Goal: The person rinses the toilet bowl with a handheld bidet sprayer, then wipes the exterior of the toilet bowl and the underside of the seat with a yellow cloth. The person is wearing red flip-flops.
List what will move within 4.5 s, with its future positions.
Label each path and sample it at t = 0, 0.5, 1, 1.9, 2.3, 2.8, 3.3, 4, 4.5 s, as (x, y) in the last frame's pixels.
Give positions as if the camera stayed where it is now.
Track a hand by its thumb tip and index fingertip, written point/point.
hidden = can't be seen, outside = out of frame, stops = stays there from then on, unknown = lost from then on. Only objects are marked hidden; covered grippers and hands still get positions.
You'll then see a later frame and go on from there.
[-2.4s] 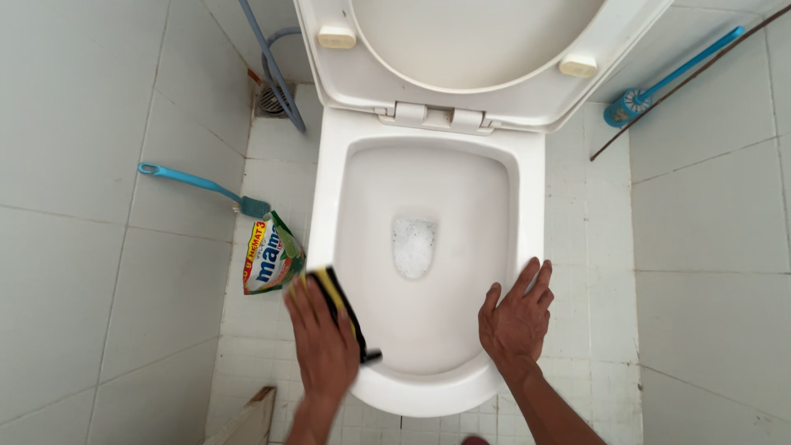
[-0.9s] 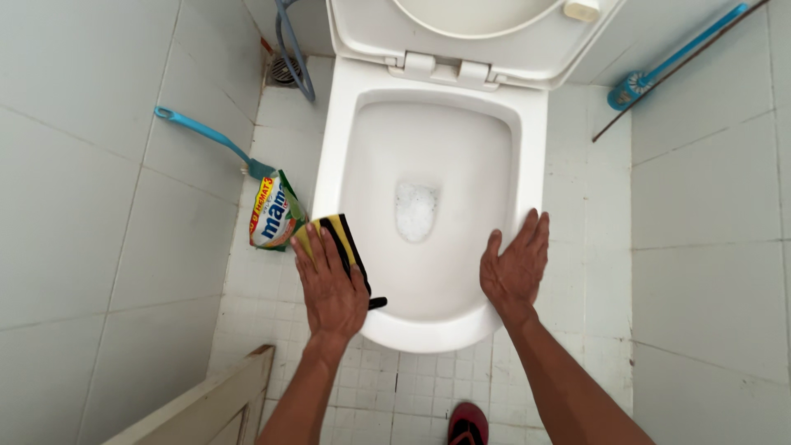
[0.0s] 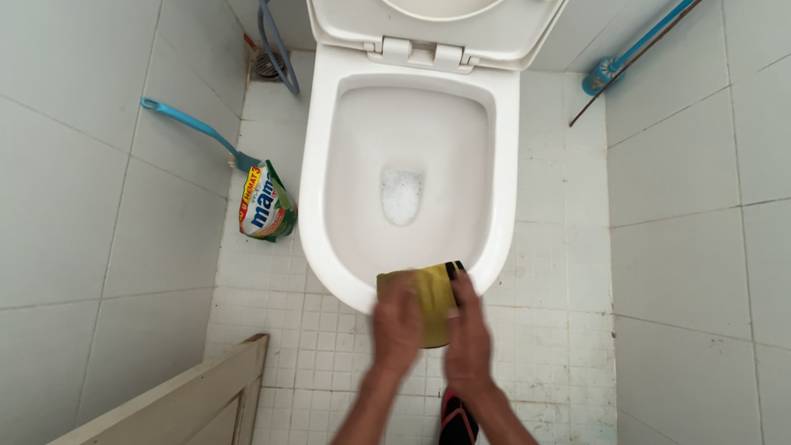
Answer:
yellow cloth with black trim: (426, 303) (470, 269) (495, 180) (499, 100) (503, 118) (502, 217) (499, 211) (510, 125) (508, 220)
left hand: (410, 290)/(411, 271) (301, 236)/(276, 227) (301, 228)/(286, 232) (300, 228)/(287, 231) (299, 226)/(286, 230) (301, 226)/(288, 229) stops
right hand: (457, 307)/(461, 275) (453, 263)/(488, 226) (484, 170)/(515, 135) (510, 68)/(529, 73) (514, 96)/(525, 87) (511, 198)/(516, 193) (506, 191)/(516, 183) (513, 105)/(526, 101) (515, 203)/(517, 198)

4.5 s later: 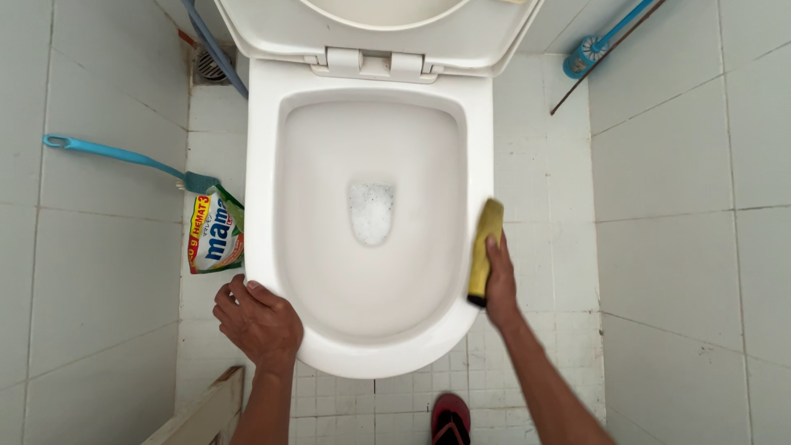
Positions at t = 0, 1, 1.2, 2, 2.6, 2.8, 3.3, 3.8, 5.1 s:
yellow cloth with black trim: (484, 251) (465, 314) (479, 263) (478, 119) (478, 189) (476, 249) (422, 339) (408, 344) (370, 358)
left hand: (252, 282)/(245, 280) (253, 282)/(246, 278) (253, 284)/(246, 280) (252, 282)/(245, 277) (247, 275)/(234, 272) (246, 276)/(227, 276) (249, 336)/(252, 325) (401, 343)/(389, 342) (353, 351)/(344, 366)
right hand: (490, 236)/(493, 221) (483, 290)/(469, 283) (483, 239)/(491, 232) (480, 79)/(488, 83) (478, 170)/(494, 155) (482, 229)/(493, 212) (434, 332)/(458, 327) (469, 340)/(457, 327) (474, 215)/(496, 201)

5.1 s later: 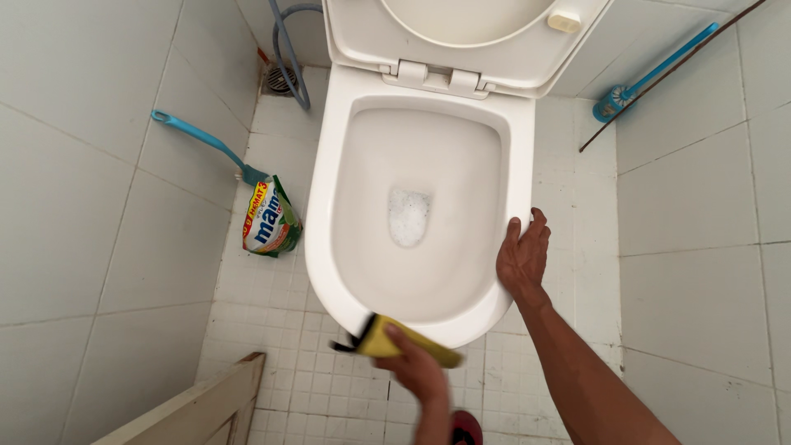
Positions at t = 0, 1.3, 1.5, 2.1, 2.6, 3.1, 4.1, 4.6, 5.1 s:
yellow cloth with black trim: (403, 342) (312, 230) (320, 255) (320, 157) (330, 92) (314, 180) (332, 256) outside outside
white toilet seat: (463, 25) (463, 25) (463, 25) (463, 25) (463, 25) (463, 25) (463, 25) (463, 25) outside
left hand: (390, 330)/(377, 349) (325, 232)/(295, 225) (335, 262)/(294, 247) (323, 142)/(314, 155) (340, 79)/(315, 77) (322, 181)/(294, 173) (329, 270)/(321, 247) outside outside
right hand: (514, 217)/(535, 209) (515, 217)/(541, 208) (515, 214)/(542, 204) (515, 216)/(536, 204) (509, 218)/(531, 207) (512, 214)/(536, 203) (570, 141)/(591, 130) outside outside

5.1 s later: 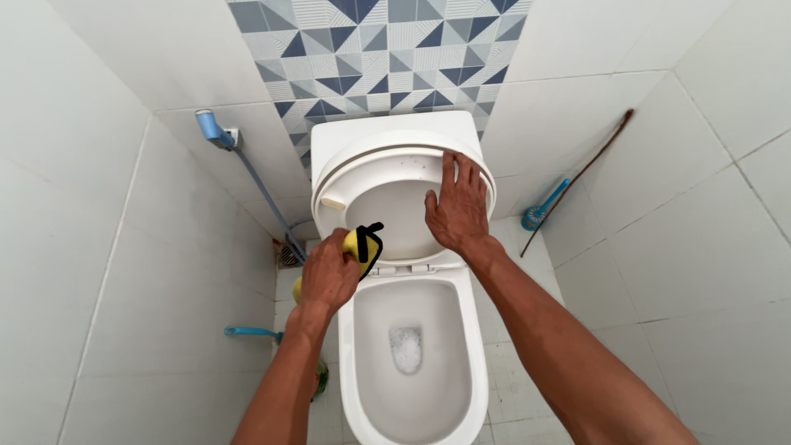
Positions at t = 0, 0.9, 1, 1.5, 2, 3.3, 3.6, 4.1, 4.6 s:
yellow cloth with black trim: (357, 252) (396, 295) (401, 299) (401, 324) (410, 329) (446, 296) (472, 289) (481, 272) (464, 295)
white toilet seat: (399, 210) (401, 237) (404, 247) (397, 256) (405, 259) (409, 275) stops
left hand: (346, 256)/(351, 241) (381, 269)/(367, 229) (383, 278)/(371, 231) (397, 301)/(391, 255) (398, 307)/(392, 260) (400, 293)/(392, 280) (412, 293)/(389, 285) (411, 299)/(388, 291) (397, 295)/(388, 288)
right hand: (430, 199)/(449, 154) (449, 279)/(461, 230) (453, 293)/(462, 244) (467, 248)/(460, 249) (549, 290)/(552, 273) (409, 308)/(415, 276) (455, 294)/(453, 278) (503, 270)/(494, 278) (410, 303)/(418, 278)

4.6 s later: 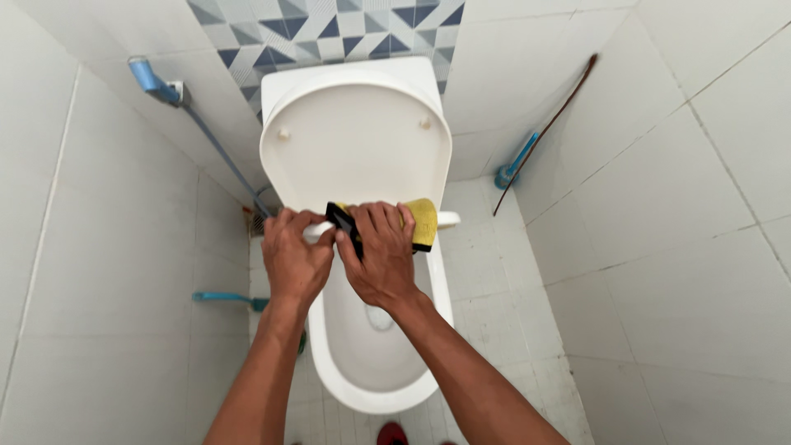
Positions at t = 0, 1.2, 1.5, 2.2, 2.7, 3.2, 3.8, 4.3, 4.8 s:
yellow cloth with black trim: (395, 225) (424, 228) (423, 230) (429, 242) (421, 227) (425, 245) (373, 261) (380, 235) (356, 240)
white toilet seat: (365, 225) (361, 239) (361, 253) (371, 245) (362, 262) (362, 252) (360, 258) (347, 242) (341, 242)
left hand: (334, 231)/(324, 224) (331, 255)/(317, 243) (338, 264)/(322, 251) (333, 278)/(318, 263) (340, 280)/(323, 265) (333, 286)/(316, 271) (302, 265)/(292, 242) (312, 205)/(332, 193) (356, 207)/(340, 223)
right hand: (339, 234)/(349, 210) (439, 219)/(424, 228) (431, 223)/(423, 233) (447, 239)/(429, 239) (431, 225)/(426, 234) (441, 242)/(432, 249) (335, 282)/(326, 251) (317, 256)/(318, 220) (400, 200)/(402, 174)

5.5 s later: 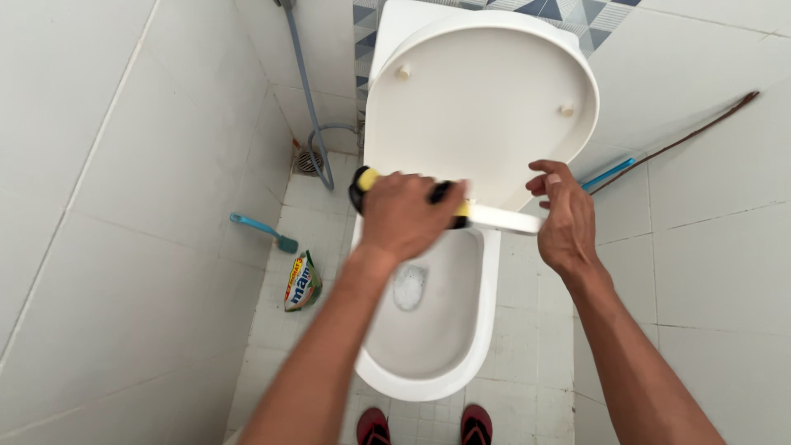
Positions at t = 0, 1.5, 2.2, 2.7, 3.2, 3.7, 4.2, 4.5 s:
yellow cloth with black trim: (402, 198) (374, 211) (367, 273) (355, 305) (349, 334) (354, 348) (353, 340) (389, 354)
white toilet seat: (460, 214) (445, 240) (449, 292) (437, 314) (425, 316) stops
left hand: (464, 188)/(430, 221) (369, 205)/(368, 219) (361, 273)/(364, 267) (352, 313)/(346, 301) (350, 343)/(349, 343) (349, 349)/(349, 346) (350, 337)/(353, 336) (374, 334)/(379, 331)
right hand: (557, 175)/(531, 170) (506, 264)/(504, 246) (471, 379)/(478, 348) (442, 425)/(455, 384) (420, 425)/(435, 387) (417, 412)/(432, 380) (422, 405)/(433, 367) (423, 358)/(427, 322)

